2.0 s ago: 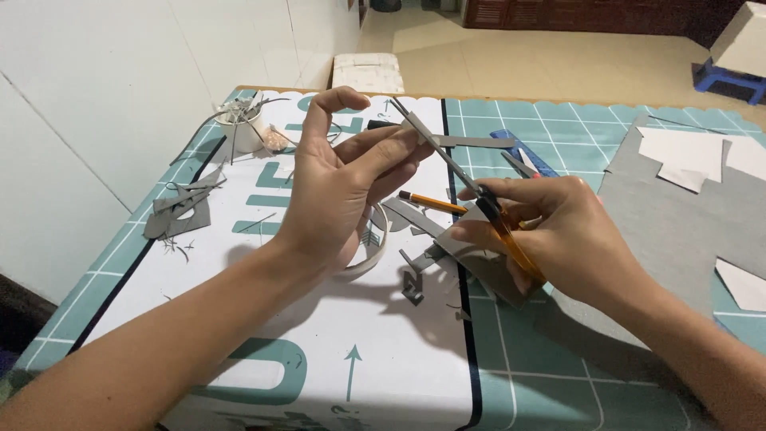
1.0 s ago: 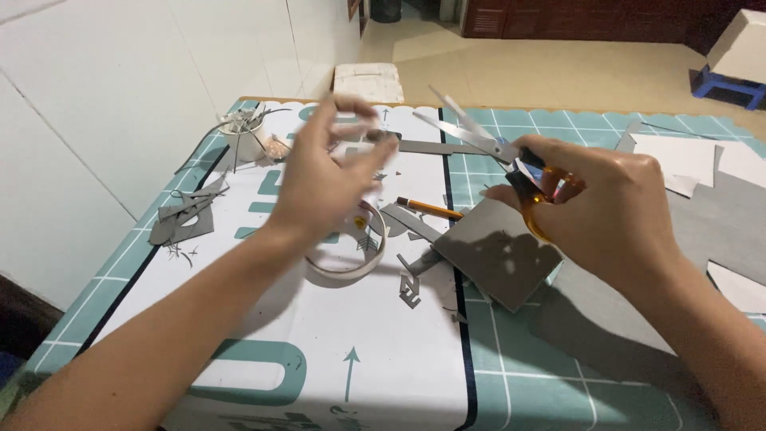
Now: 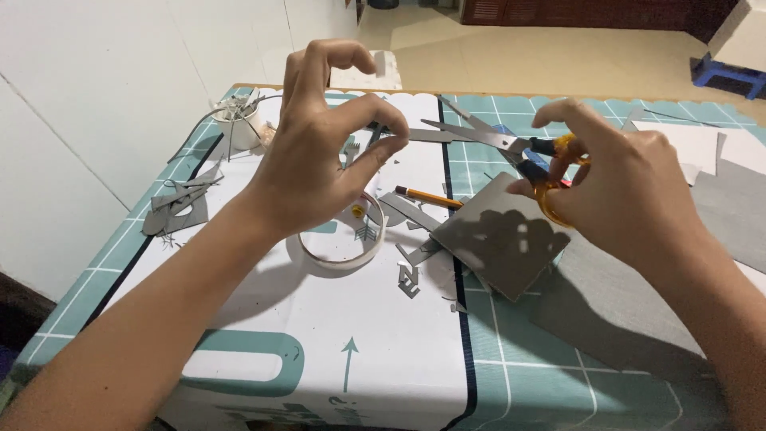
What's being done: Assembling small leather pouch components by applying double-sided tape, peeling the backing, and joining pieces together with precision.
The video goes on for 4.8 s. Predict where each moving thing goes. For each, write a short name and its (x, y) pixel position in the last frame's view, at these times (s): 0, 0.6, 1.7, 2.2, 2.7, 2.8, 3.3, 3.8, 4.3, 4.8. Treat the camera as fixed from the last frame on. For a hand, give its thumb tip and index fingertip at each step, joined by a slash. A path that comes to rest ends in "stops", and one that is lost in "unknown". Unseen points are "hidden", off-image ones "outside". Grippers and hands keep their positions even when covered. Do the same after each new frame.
orange-handled scissors: (515, 146) (490, 178) (588, 206) (628, 229) stops
small grey leather cutout: (408, 279) (408, 279) (408, 279) (408, 279) (410, 288) (417, 294) (440, 215) (462, 180) stops
small white tape piece: (381, 63) (389, 66) (410, 110) (351, 67) (362, 83) (364, 83) (390, 111) (419, 142) (419, 147) (420, 149)
thin double-sided tape sliver: (410, 144) (409, 145) (429, 184) hidden hidden hidden (426, 141) (450, 178) hidden hidden
left hand: (401, 134)/(399, 134) (411, 148)/(407, 141) (412, 185)/(416, 179) (369, 142)/(381, 127) (387, 153)/(385, 138) (387, 155)/(385, 134) (410, 153)/(417, 156) (452, 176)/(450, 185) (452, 176)/(451, 194) (448, 181)/(446, 194)
right hand: (513, 188)/(541, 132) (502, 204)/(509, 172) (603, 235)/(614, 170) (430, 297)/(416, 291) (418, 294)/(406, 285) (422, 295)/(416, 292) (450, 225)/(444, 223) (473, 181)/(470, 171) (472, 184)/(476, 173) (469, 188)/(475, 179)

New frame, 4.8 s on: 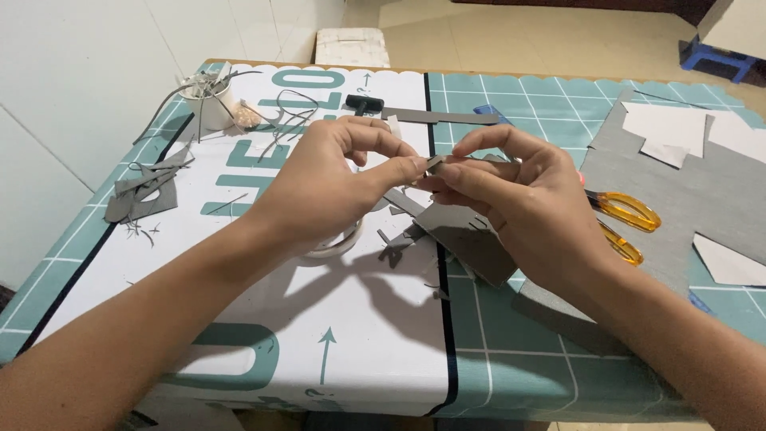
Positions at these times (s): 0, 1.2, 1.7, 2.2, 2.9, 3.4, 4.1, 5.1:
small white tape piece: (394, 126) (393, 122) (390, 119) (387, 115) (399, 121) (399, 106) (404, 87) (401, 122)
left hand: (423, 160)/(422, 175) (423, 157)/(421, 174) (427, 160)/(421, 166) (431, 160)/(417, 164) (434, 153)/(433, 154) (424, 162)/(431, 156) (431, 164)/(436, 164) (427, 179)/(429, 168)
right hand: (446, 168)/(452, 159) (451, 165)/(461, 160) (447, 171)/(453, 163) (444, 174)/(452, 160) (456, 156)/(465, 149) (439, 169)/(426, 170) (440, 175)/(427, 171) (439, 190)/(420, 185)

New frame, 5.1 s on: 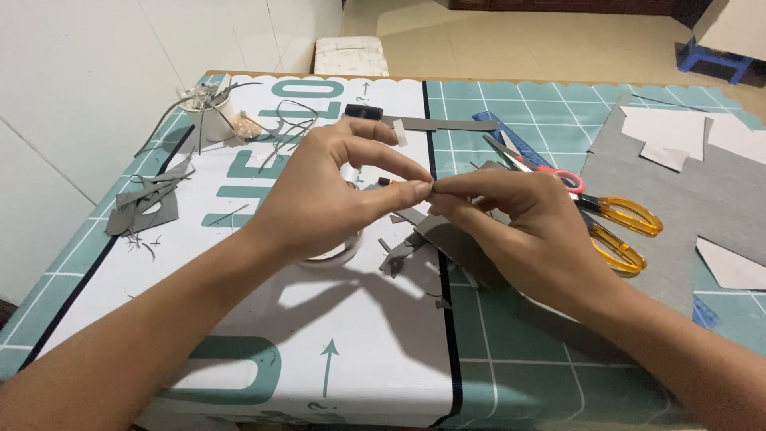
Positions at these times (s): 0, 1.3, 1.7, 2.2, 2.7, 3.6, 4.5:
small white tape piece: (400, 133) (397, 142) (399, 143) (398, 143) (411, 119) (425, 118) (326, 86)
left hand: (427, 189)/(429, 177) (426, 196)/(423, 195) (423, 195)/(420, 196) (424, 196)/(423, 197) (432, 184)/(433, 184) (428, 192)/(441, 187) (350, 133)/(355, 136)
right hand: (439, 200)/(420, 195) (442, 191)/(425, 214) (444, 188)/(419, 209) (439, 194)/(418, 204) (446, 188)/(426, 203) (450, 198)/(430, 206) (449, 182)/(427, 203)

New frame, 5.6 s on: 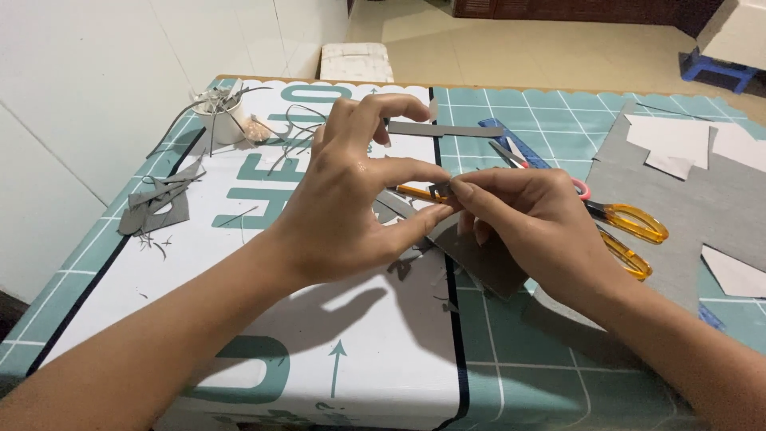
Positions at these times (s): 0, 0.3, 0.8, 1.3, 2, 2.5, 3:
small grey leather cutout: (443, 189) (448, 191) (457, 179) stops
small white tape piece: (432, 110) (443, 116) (440, 101) (426, 110) (418, 117) (428, 126) (432, 124)
left hand: (448, 210)/(453, 183) (450, 211)/(450, 184) (455, 211)/(459, 167) (447, 203)/(459, 177) (424, 173)/(448, 146) (443, 183)/(453, 170) (444, 185)/(453, 173)
right hand: (456, 185)/(434, 200) (461, 185)/(440, 198) (464, 186)/(447, 185) (458, 192)/(450, 206) (461, 192)/(443, 188) (467, 188)/(443, 182) (463, 186)/(444, 188)

